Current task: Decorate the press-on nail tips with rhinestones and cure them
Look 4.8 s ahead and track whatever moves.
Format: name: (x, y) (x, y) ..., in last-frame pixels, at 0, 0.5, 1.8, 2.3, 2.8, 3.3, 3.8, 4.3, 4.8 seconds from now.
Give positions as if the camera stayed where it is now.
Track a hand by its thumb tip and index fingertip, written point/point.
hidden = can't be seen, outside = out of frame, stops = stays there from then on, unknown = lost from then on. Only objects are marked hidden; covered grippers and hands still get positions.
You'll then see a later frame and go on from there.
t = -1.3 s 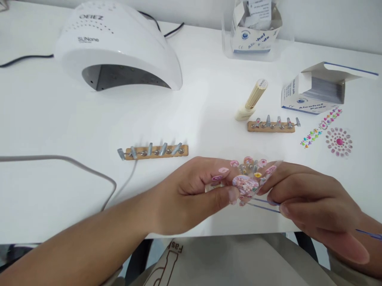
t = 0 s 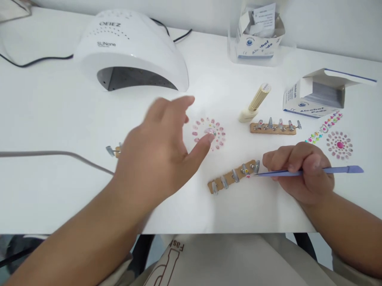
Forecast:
blue tweezers: (306, 172) (293, 155) (298, 167) (290, 151) (278, 146) (277, 146) (278, 147) (279, 147) (289, 141)
left hand: (204, 138)/(194, 112) (234, 180)/(226, 175) (231, 173)/(234, 182) (233, 181)/(229, 164) (231, 173)/(228, 173) (231, 173)/(229, 173) (230, 174)/(228, 174) (225, 181)/(231, 184) (222, 182)/(234, 180)
right hand: (316, 160)/(295, 178) (278, 145)/(276, 166) (314, 167)/(278, 181) (279, 150)/(270, 171) (269, 143)/(263, 165) (267, 141)/(262, 166) (267, 144)/(263, 165) (268, 148)/(262, 163) (286, 137)/(275, 156)

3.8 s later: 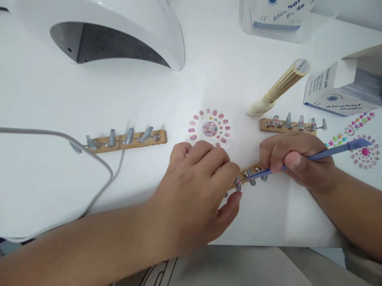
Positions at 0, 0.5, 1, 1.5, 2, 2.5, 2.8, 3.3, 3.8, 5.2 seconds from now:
blue tweezers: (306, 160) (307, 161) (325, 155) (329, 171) (368, 202) (377, 190) (380, 185) outside outside (364, 230)
wooden holder with nail tips: (289, 126) (289, 126) (289, 126) (289, 126) (289, 126) (289, 126) (289, 126) (289, 126) (289, 126) (213, 118)
left hand: (233, 184)/(230, 183) (226, 193)/(233, 196) (223, 194)/(237, 191) (227, 187)/(232, 169) (165, 170)/(168, 151) (83, 163)/(30, 122) (67, 165)/outside (120, 191)/(142, 161) (229, 120)/(220, 123) (155, 144)/(147, 132)
right hand: (292, 156)/(278, 180) (294, 163)/(277, 177) (324, 149)/(297, 170) (326, 170)/(294, 184) outside/(312, 199) unknown

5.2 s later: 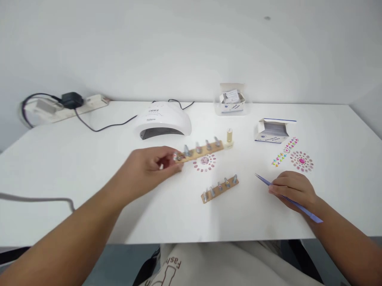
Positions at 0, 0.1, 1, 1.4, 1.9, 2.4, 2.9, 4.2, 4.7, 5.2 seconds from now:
blue tweezers: (289, 199) (290, 200) outside outside (302, 282) (309, 218) (264, 159) (254, 157) (253, 157) (234, 157)
wooden holder with nail tips: (200, 152) (173, 149) (312, 173) (335, 179) (350, 190) hidden hidden hidden hidden hidden
left hand: (182, 165)/(177, 162) (159, 166)/(154, 167) (300, 175)/(295, 167) (320, 182)/(314, 175) (279, 190)/(268, 197) unknown
right hand: (273, 188)/(272, 192) (274, 190)/(271, 194) (290, 285)/outside outside (275, 273)/(283, 282) (281, 208)/(271, 206) (256, 161)/(250, 156) (246, 161)/(243, 157) (247, 161)/(244, 156) (223, 165)/(219, 163)

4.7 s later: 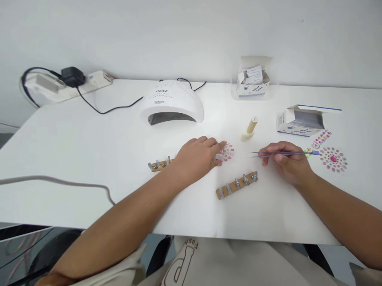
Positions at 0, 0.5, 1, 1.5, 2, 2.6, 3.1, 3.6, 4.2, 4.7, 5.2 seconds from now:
blue tweezers: (283, 154) (258, 152) (257, 150) (272, 176) (289, 170) (287, 170) (283, 170) (280, 170) (284, 178) (284, 176) (281, 169)
clear sheet of pink nail stickers: (224, 152) (226, 152) (224, 145) (227, 144) (235, 152) (233, 154) (233, 158) stops
left hand: (218, 159)/(224, 144) (219, 159)/(223, 145) (218, 154)/(219, 132) (228, 162)/(226, 159) (232, 162)/(237, 167) (227, 164)/(234, 172) (228, 165)/(230, 177) (233, 169)/(235, 180) (232, 169)/(229, 181) stops
right hand: (275, 157)/(270, 151) (245, 161)/(239, 158) (245, 156)/(241, 151) (259, 186)/(252, 176) (275, 175)/(265, 169) (273, 176)/(261, 174) (269, 175)/(261, 175) (269, 179)/(260, 179) (265, 181)/(267, 187) (268, 179)/(264, 185) (269, 176)/(257, 175)

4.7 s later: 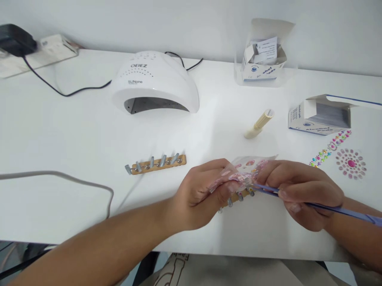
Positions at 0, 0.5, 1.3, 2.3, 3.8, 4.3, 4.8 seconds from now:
blue tweezers: (316, 205) (315, 195) (309, 189) (275, 178) (271, 181) (274, 185) (274, 184)
clear sheet of pink nail stickers: (242, 174) (241, 175) (234, 153) (222, 155) stops
left hand: (234, 184)/(236, 200) (236, 184)/(236, 201) (229, 164)/(229, 175) (228, 203)/(223, 198) (227, 202)/(226, 197) (220, 208)/(225, 212) (212, 204)/(221, 212)
right hand: (289, 202)/(285, 214) (292, 200)/(276, 200) (290, 193)/(275, 193) (252, 193)/(255, 198) (250, 192)/(254, 199) (253, 198)/(255, 201) (253, 196)/(255, 202)

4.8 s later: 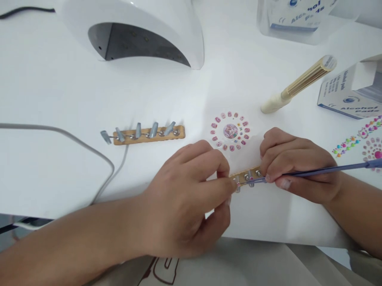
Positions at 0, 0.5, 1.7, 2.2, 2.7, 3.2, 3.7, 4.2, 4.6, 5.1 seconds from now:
blue tweezers: (312, 172) (312, 171) (358, 143) (319, 135) (337, 130) (340, 138) (380, 170) (366, 183) (363, 195) (359, 197)
clear sheet of pink nail stickers: (230, 131) (230, 131) (230, 131) (230, 131) (242, 128) (265, 116) hidden hidden hidden (265, 143)
left hand: (220, 188)/(229, 199) (236, 187)/(234, 181) (228, 152)/(216, 115) (227, 145)/(226, 129) (233, 146)/(236, 112) (238, 146)/(236, 92) (250, 158)/(246, 158) (243, 154)/(231, 176) (246, 161)/(231, 188) (248, 160)/(234, 186)
right hand: (277, 185)/(277, 192) (275, 182)/(276, 189) (319, 145)/(309, 148) (290, 138)/(283, 141) (312, 133)/(303, 133) (312, 140)/(302, 148) (334, 174)/(323, 181) (325, 190)/(317, 188) (337, 203)/(320, 209) (325, 198)/(316, 212)

